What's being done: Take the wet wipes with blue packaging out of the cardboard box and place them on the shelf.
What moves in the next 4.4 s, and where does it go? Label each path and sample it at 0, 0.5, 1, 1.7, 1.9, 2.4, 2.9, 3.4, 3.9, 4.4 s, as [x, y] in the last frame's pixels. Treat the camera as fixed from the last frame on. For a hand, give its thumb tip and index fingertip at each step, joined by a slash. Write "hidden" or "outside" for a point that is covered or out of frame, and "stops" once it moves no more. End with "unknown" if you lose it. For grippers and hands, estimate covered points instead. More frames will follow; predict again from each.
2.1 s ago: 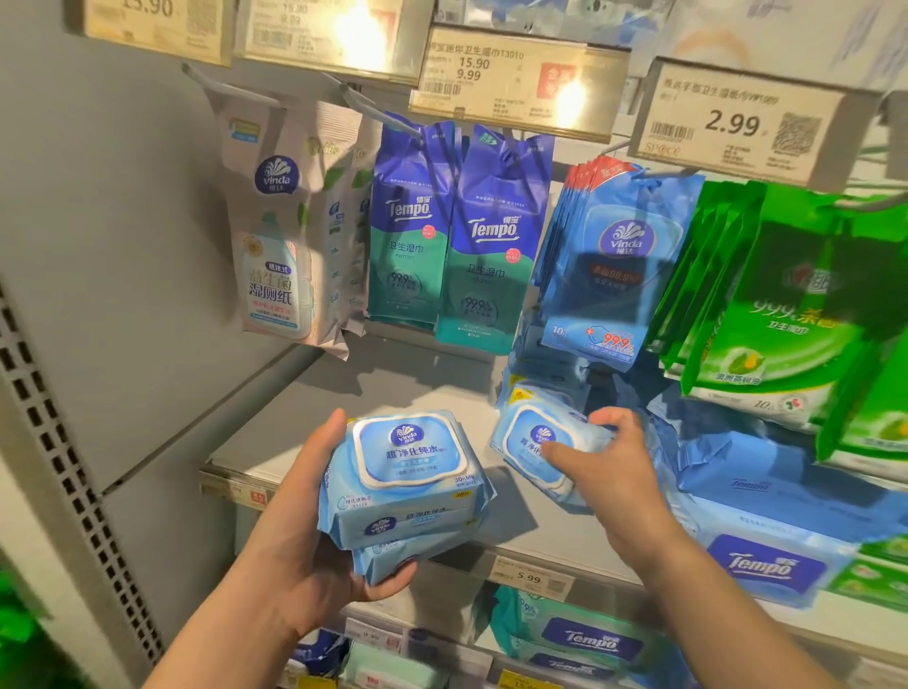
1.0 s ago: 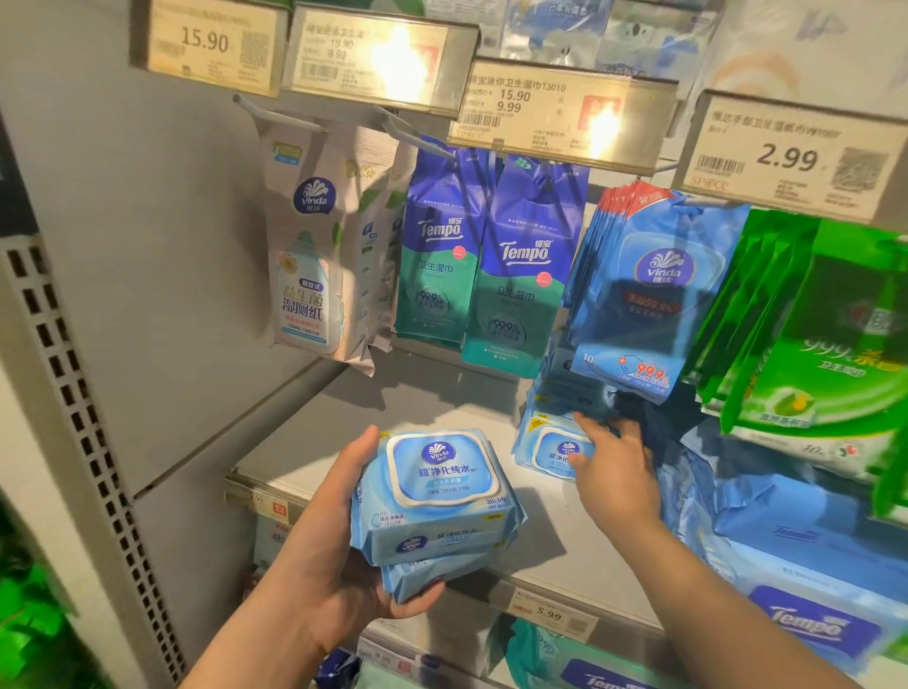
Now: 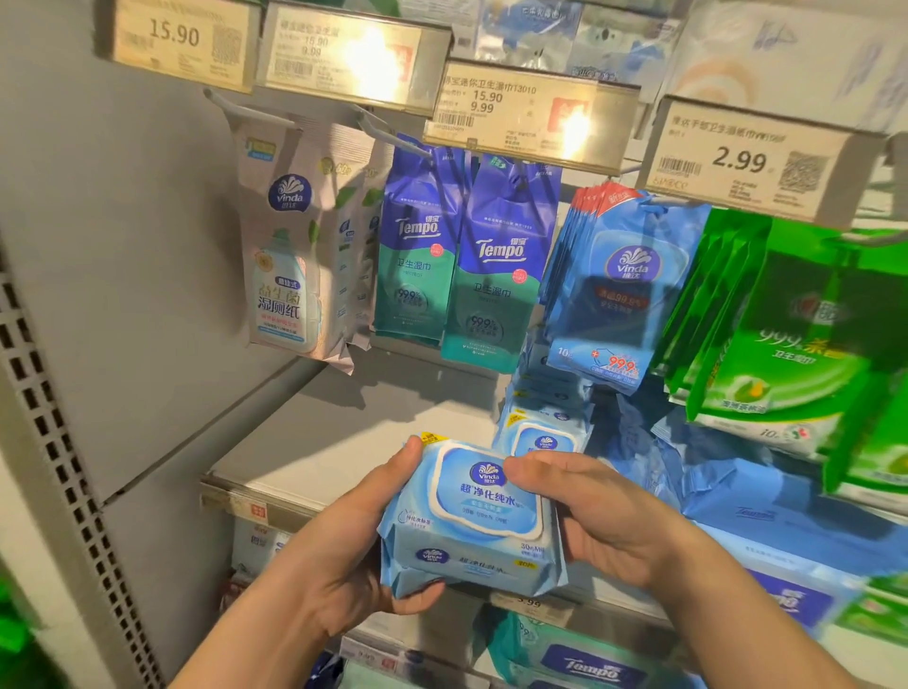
light blue Vinda wipes pack: [475, 514] [550, 514] [537, 471] [546, 453] [549, 442] [549, 442] [549, 442] [549, 442] [549, 442] hidden
light blue Vinda wipes pack: [426, 527] [421, 500] [404, 499] [466, 482] [507, 497] [553, 499] [543, 488] [546, 487] [546, 487] hidden
left hand: [428, 440]/[458, 475] [434, 459]/[415, 449] [402, 464]/[387, 445] [468, 472]/[448, 433] [514, 496]/[485, 422] [556, 516]/[566, 444] [549, 489]/[535, 462] [534, 577]/[508, 500] outside unknown
right hand: [495, 482]/[474, 493] [556, 513]/[545, 494] [526, 483]/[547, 449] [547, 465]/[565, 423] [581, 490]/[566, 452] [557, 531]/[600, 472] [560, 518]/[584, 470] [569, 587]/[593, 540] outside unknown

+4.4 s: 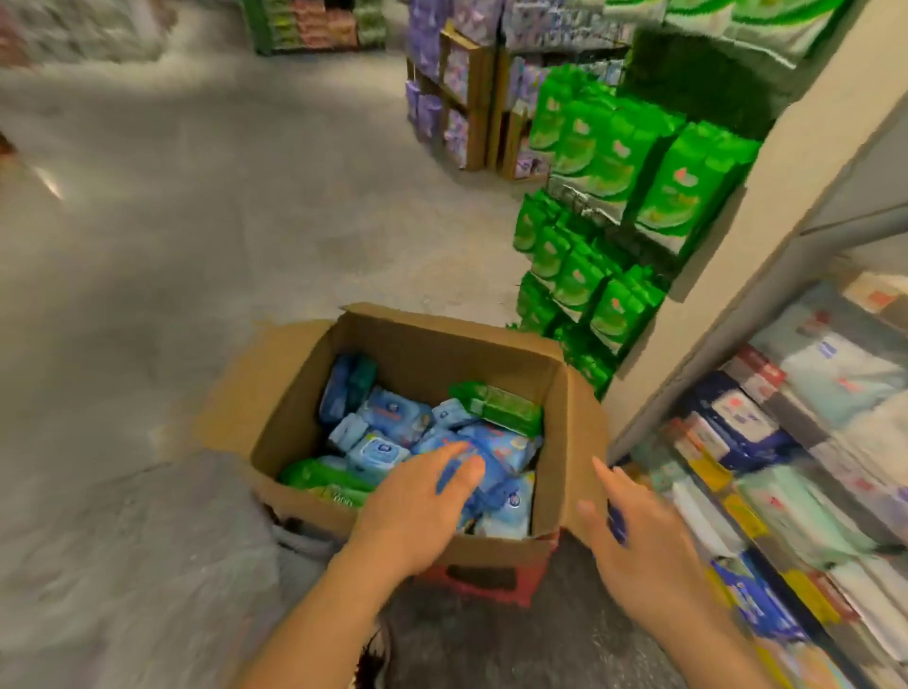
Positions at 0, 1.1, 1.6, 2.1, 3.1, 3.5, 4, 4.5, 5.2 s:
light blue Vinda wipes pack: [377, 455] [375, 455] [370, 420] [355, 438] [361, 445] [348, 423] [341, 423] [332, 424] [455, 445]
light blue Vinda wipes pack: [453, 413] [453, 413] [453, 413] [441, 416] [389, 418] [380, 415] [350, 408] [318, 402] [463, 393]
light blue Vinda wipes pack: [348, 432] [348, 432] [348, 432] [348, 432] [348, 432] [348, 432] [364, 424] [382, 417] [611, 387]
left hand: [481, 454]/[472, 441] [326, 426]/[348, 440] [376, 404]/[372, 411] [356, 422]/[357, 426] [349, 408]/[357, 419] [362, 396]/[360, 415] unknown
right hand: [587, 491]/[594, 447] [371, 477]/[393, 432] [380, 411]/[387, 396] [450, 406]/[448, 392] [370, 419]/[385, 383] [356, 430]/[384, 383] unknown

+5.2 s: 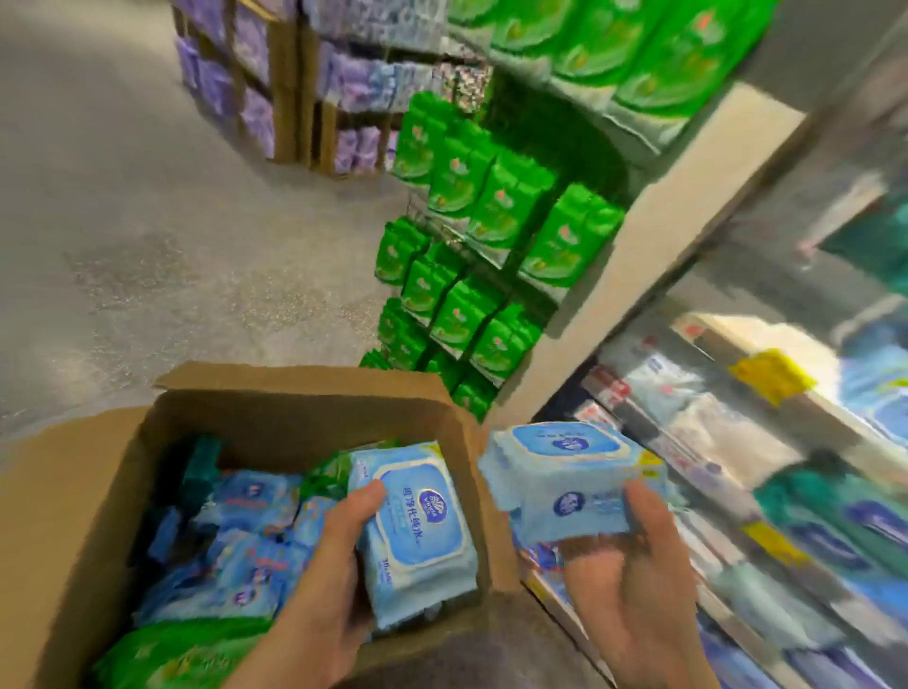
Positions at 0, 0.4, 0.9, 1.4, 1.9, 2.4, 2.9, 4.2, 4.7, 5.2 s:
light blue Vinda wipes pack: [426, 608] [737, 688] outside [893, 499] [865, 430] [890, 422] outside hidden hidden hidden
light blue Vinda wipes pack: [413, 526] [736, 601] outside [893, 435] [866, 376] [889, 368] outside [877, 344] [865, 339] [867, 337]
light blue Vinda wipes pack: [567, 479] outside outside outside outside outside stops
left hand: [395, 491]/[428, 487] [748, 559]/[711, 555] outside [883, 391]/[889, 419] [854, 338]/[868, 365] [875, 332]/[892, 355] outside [876, 310]/[879, 321] [866, 306]/[861, 319] [870, 319]/[874, 326]
right hand: [611, 454]/[575, 430] outside/[875, 586] outside outside outside [907, 430]/outside outside outside outside outside

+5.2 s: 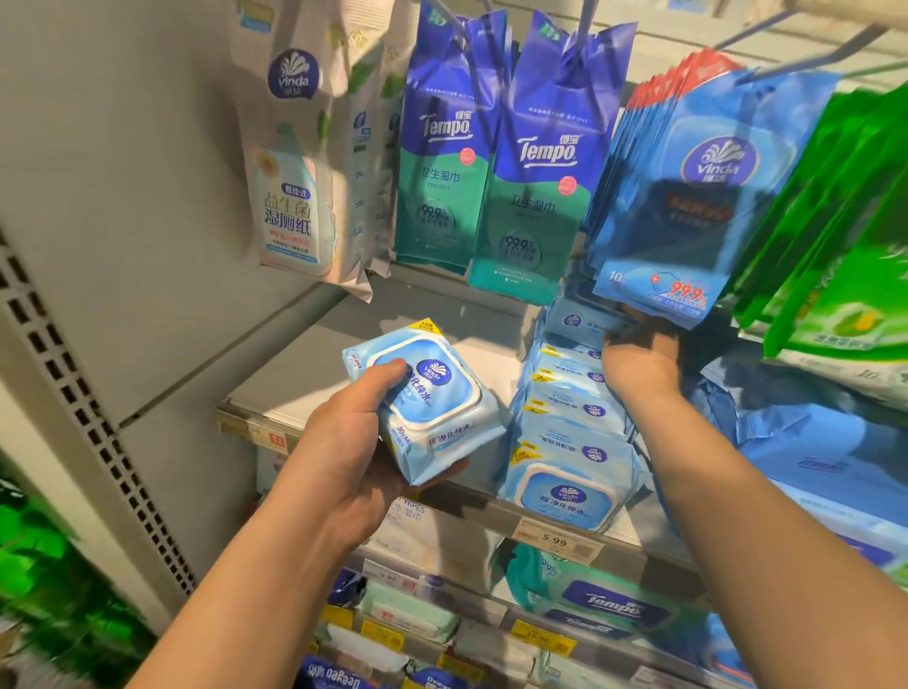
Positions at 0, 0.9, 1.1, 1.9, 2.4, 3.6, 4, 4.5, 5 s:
light blue Vinda wipes pack: hidden [560, 415] [574, 403] hidden hidden hidden hidden hidden hidden
light blue Vinda wipes pack: [424, 393] [562, 367] [582, 367] [595, 362] stops
left hand: [413, 366]/[434, 368] [524, 346]/[498, 363] [545, 341]/[525, 361] [526, 322]/[532, 334] [515, 322]/[549, 349] outside unknown
right hand: [612, 354]/[612, 356] [564, 426]/[603, 342] [595, 400]/[620, 337] [634, 353]/[626, 362] [660, 390]/[601, 382] outside unknown

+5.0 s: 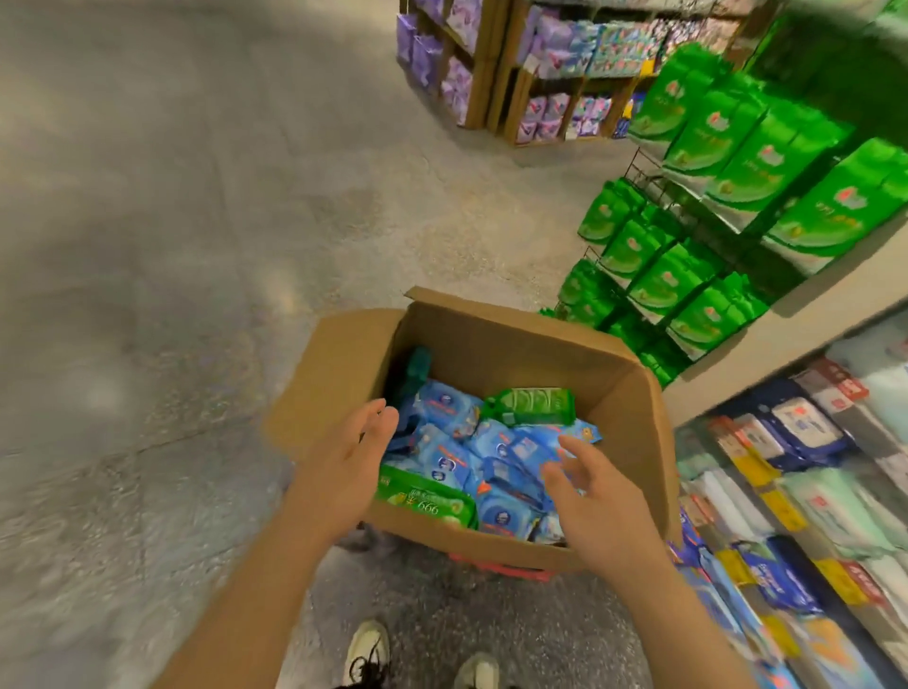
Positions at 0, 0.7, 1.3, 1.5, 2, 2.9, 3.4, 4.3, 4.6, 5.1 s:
large green wipes pack with lid: [423, 497] [423, 493] [426, 495] [419, 489] [491, 446] outside hidden hidden hidden hidden
left hand: [387, 406]/[387, 392] [399, 438]/[402, 442] [420, 435]/[423, 433] [413, 442]/[413, 448] [425, 433]/[425, 443] [883, 599]/[823, 569] outside unknown
right hand: [545, 461]/[556, 435] [443, 504]/[457, 487] [429, 496]/[440, 498] [435, 496]/[436, 486] [523, 445]/[490, 455] outside unknown

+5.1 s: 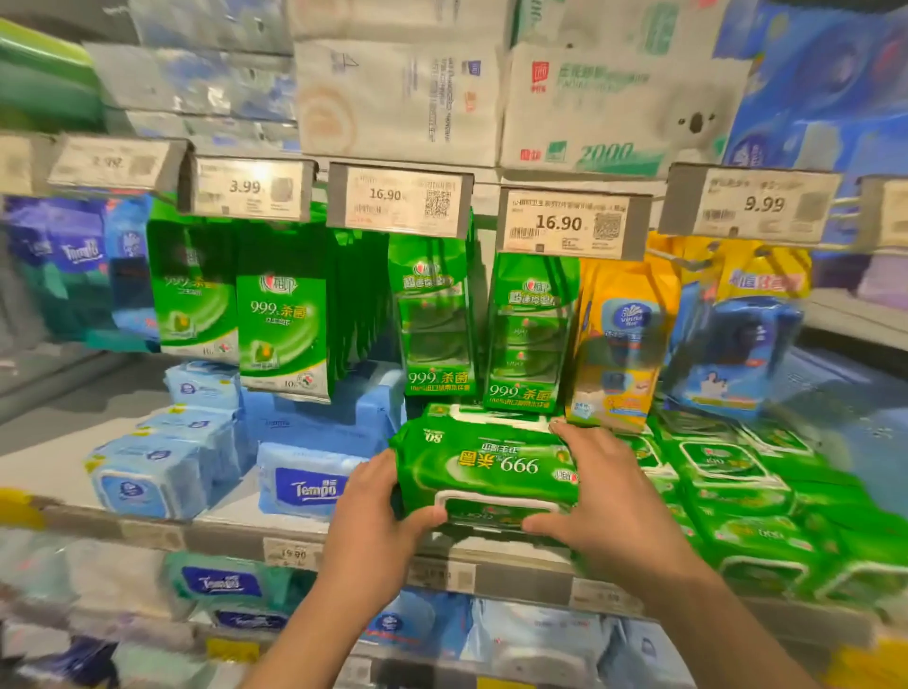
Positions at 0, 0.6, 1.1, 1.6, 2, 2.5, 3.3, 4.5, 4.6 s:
large green wipes pack with lid: [490, 472] [481, 495] [490, 494] [500, 512] hidden hidden hidden hidden hidden
left hand: [444, 514]/[440, 472] [435, 501]/[430, 477] [460, 524]/[434, 493] outside/[229, 639] unknown
right hand: [515, 517]/[548, 410] [510, 530]/[513, 476] [506, 526]/[510, 460] [434, 614]/[442, 572] outside unknown

